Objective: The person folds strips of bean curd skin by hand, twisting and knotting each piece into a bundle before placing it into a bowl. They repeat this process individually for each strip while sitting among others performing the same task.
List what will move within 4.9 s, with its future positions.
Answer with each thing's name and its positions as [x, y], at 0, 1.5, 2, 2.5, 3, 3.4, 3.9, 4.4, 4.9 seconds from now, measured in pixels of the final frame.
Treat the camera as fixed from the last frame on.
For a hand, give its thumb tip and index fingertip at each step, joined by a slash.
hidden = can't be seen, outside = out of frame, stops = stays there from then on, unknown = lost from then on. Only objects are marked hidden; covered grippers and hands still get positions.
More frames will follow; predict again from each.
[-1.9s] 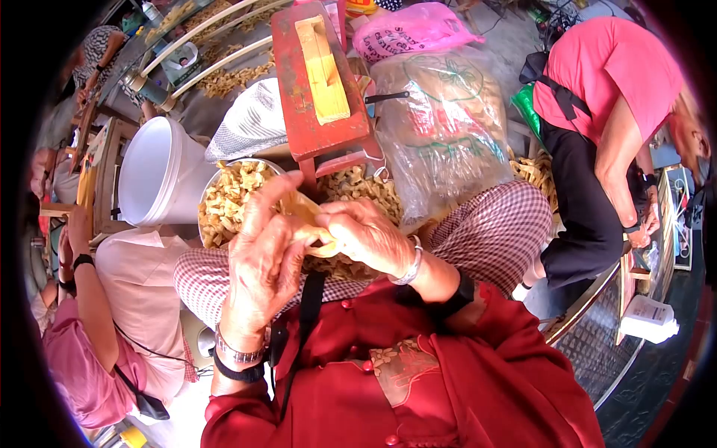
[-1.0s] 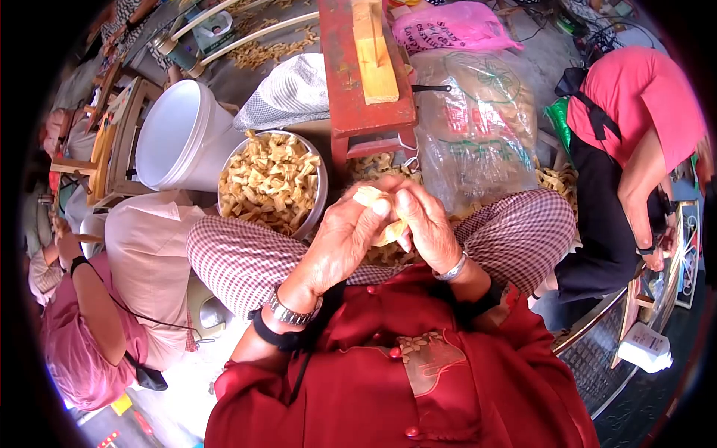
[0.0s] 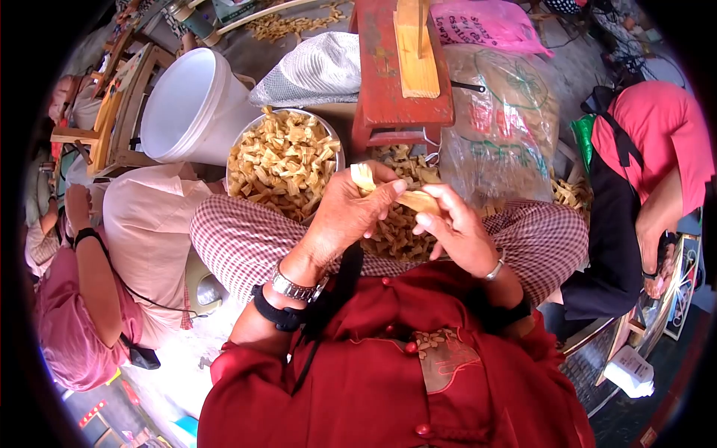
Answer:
long yellow bean curd skin strip: [410, 199] [369, 242] [416, 219] [399, 243] [408, 247] [401, 265] [417, 218] [382, 201] [432, 54]
left hand: [400, 182]/[398, 188] [387, 187]/[404, 208] [388, 223]/[374, 248] [397, 240]/[382, 232] [434, 267]/[431, 216] [405, 228]/[426, 239] [365, 191]/[401, 203] [378, 186]/[380, 191] [377, 29]/[380, 38]
right hand: [423, 213]/[419, 199] [350, 295]/[349, 283] [429, 190]/[407, 179] [407, 243]/[401, 228] [423, 233]/[415, 218] [442, 236]/[425, 210] [448, 229]/[441, 231] [405, 214]/[402, 225] [470, 66]/[472, 79]

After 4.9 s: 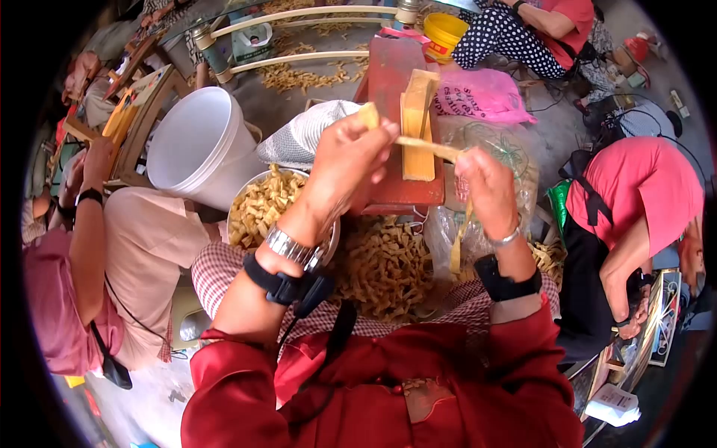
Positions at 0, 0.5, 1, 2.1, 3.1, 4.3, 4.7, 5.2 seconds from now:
long yellow bean curd skin strip: [435, 149] [434, 158] [373, 265] [390, 314] [411, 317] [431, 305] [399, 290] [392, 278]
left hand: [395, 125]/[395, 132] [395, 131]/[393, 135] [382, 259]/[378, 255] [387, 312]/[386, 307] [423, 340]/[431, 282] [360, 262]/[387, 295] [367, 247]/[388, 280] [359, 229]/[397, 248]
right hand: [463, 159]/[463, 168] [455, 172]/[452, 178] [402, 274]/[392, 271] [394, 304]/[387, 311] [423, 293]/[427, 271] [471, 287]/[461, 294] [415, 299]/[400, 299] [411, 292]/[411, 307]

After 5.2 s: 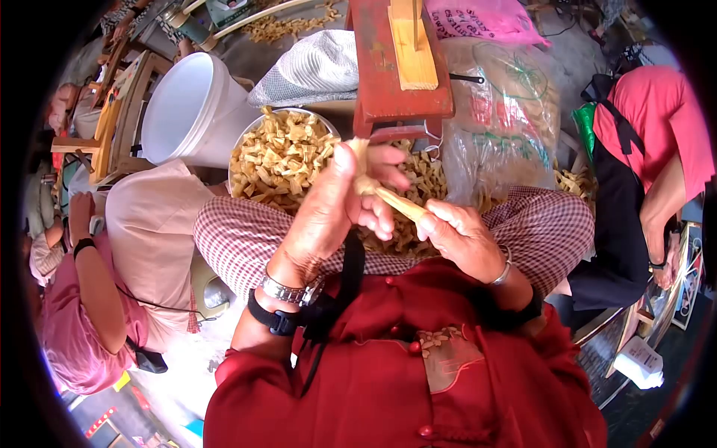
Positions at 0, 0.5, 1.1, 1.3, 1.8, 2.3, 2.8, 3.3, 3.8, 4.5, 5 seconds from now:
long yellow bean curd skin strip: [397, 202] [398, 181] [434, 3] [444, 46] [410, 200] [419, 203] [411, 254] [429, 247] [435, 222] [388, 186] [432, 24]
left hand: [343, 143]/[400, 164] [397, 159]/[393, 162] outside [376, 23]/[372, 37] [411, 172]/[429, 195] [405, 227]/[401, 231] [412, 243]/[405, 222] [454, 250]/[458, 199] [367, 182]/[414, 196] [353, 156]/[351, 162] [392, 7]/[393, 15]
right hand: [423, 217]/[426, 237] [413, 194]/[411, 209] [459, 9]/[468, 20] [452, 49]/[461, 55] [346, 279]/[365, 270] [427, 190]/[413, 183] [430, 237]/[419, 216] [444, 215]/[429, 204] [475, 214]/[469, 216] [428, 201]/[429, 213] [451, 28]/[456, 35]

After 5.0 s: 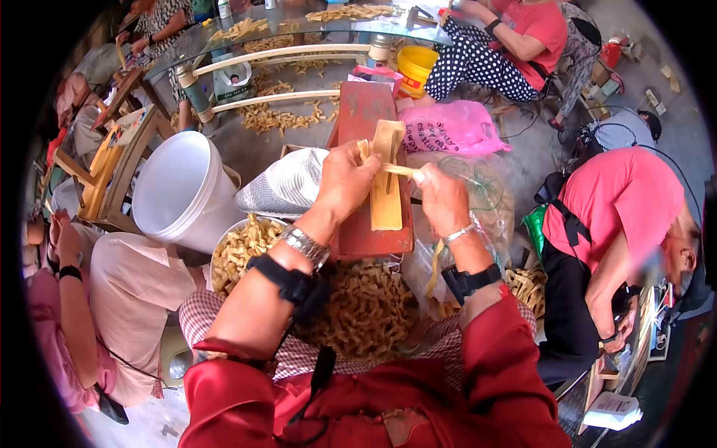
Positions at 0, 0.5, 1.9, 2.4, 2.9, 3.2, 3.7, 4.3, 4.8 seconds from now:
long yellow bean curd skin strip: [403, 171] [356, 335] [355, 364] [359, 362] [375, 337] [365, 329] [389, 252] [403, 226] [363, 346]
left hand: [374, 154]/[373, 160] [360, 305]/[365, 327] [349, 363]/[353, 342] [356, 346]/[383, 344] [344, 312]/[372, 319] [362, 319]/[360, 321] [360, 233]/[359, 237] [372, 222]/[366, 224] [372, 320]/[381, 337]
right hand: [419, 175]/[422, 178] [327, 363]/[338, 358] [369, 360]/[367, 348] [378, 354]/[383, 331] [394, 342]/[401, 342] [374, 341]/[375, 330] [416, 260]/[419, 268] [413, 243]/[411, 242] [311, 413]/[316, 406]

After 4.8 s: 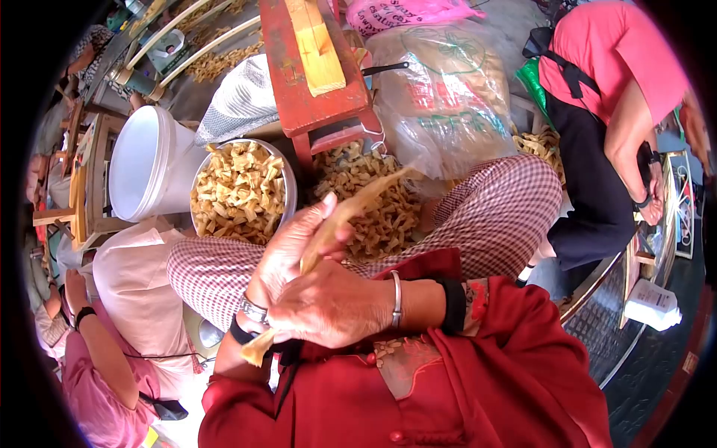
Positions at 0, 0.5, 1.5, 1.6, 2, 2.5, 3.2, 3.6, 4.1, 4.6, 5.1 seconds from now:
long yellow bean curd skin strip: [327, 233] [268, 251] [311, 258] [315, 253] [338, 232] [326, 217] [322, 45] [347, 51] [314, 248] [317, 234] [316, 262]
left hand: [333, 196]/[354, 217] [255, 265]/[250, 254] [302, 236]/[324, 214] [287, 224]/[326, 214] [244, 212]/[287, 217] [291, 203]/[304, 209] [267, 45]/[272, 50] [285, 46]/[288, 55] [323, 212]/[341, 220] [291, 232]/[292, 230] [303, 248]/[297, 241]
right hand: [284, 335]/[289, 325] [283, 231]/[296, 241] [321, 239]/[313, 228] [334, 223]/[330, 208] [391, 197]/[382, 208] [360, 221]/[357, 218] [357, 41]/[374, 56] [366, 58]/[372, 60] [278, 328]/[281, 312] [319, 207]/[313, 217] [317, 250]/[317, 228]

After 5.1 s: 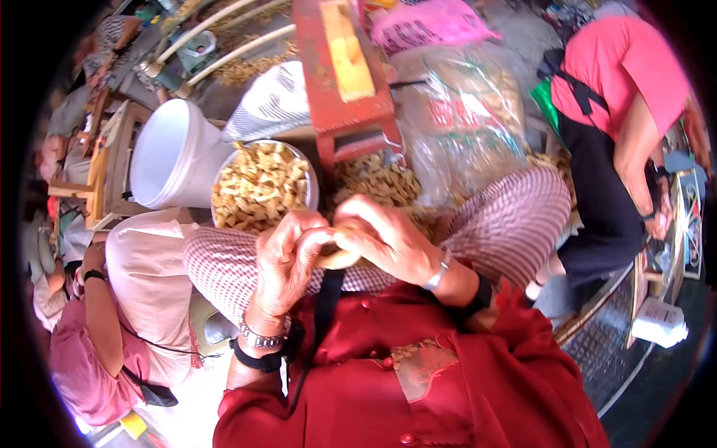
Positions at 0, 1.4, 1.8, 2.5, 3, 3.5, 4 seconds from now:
long yellow bean curd skin strip: [338, 249] [347, 236] [343, 232] [353, 57] [385, 71] [338, 225] [350, 198]
left hand: [327, 234]/[322, 228] [295, 202]/[341, 214] [341, 223]/[346, 224] [305, 52]/[309, 55] [324, 56]/[324, 66] [345, 196]/[346, 203] [326, 203]/[330, 203]
right hand: [341, 236]/[341, 217] [390, 233]/[385, 230] [355, 245]/[359, 247] [381, 59]/[397, 74] [391, 74]/[393, 80] [302, 276]/[314, 260] [359, 184]/[352, 180]

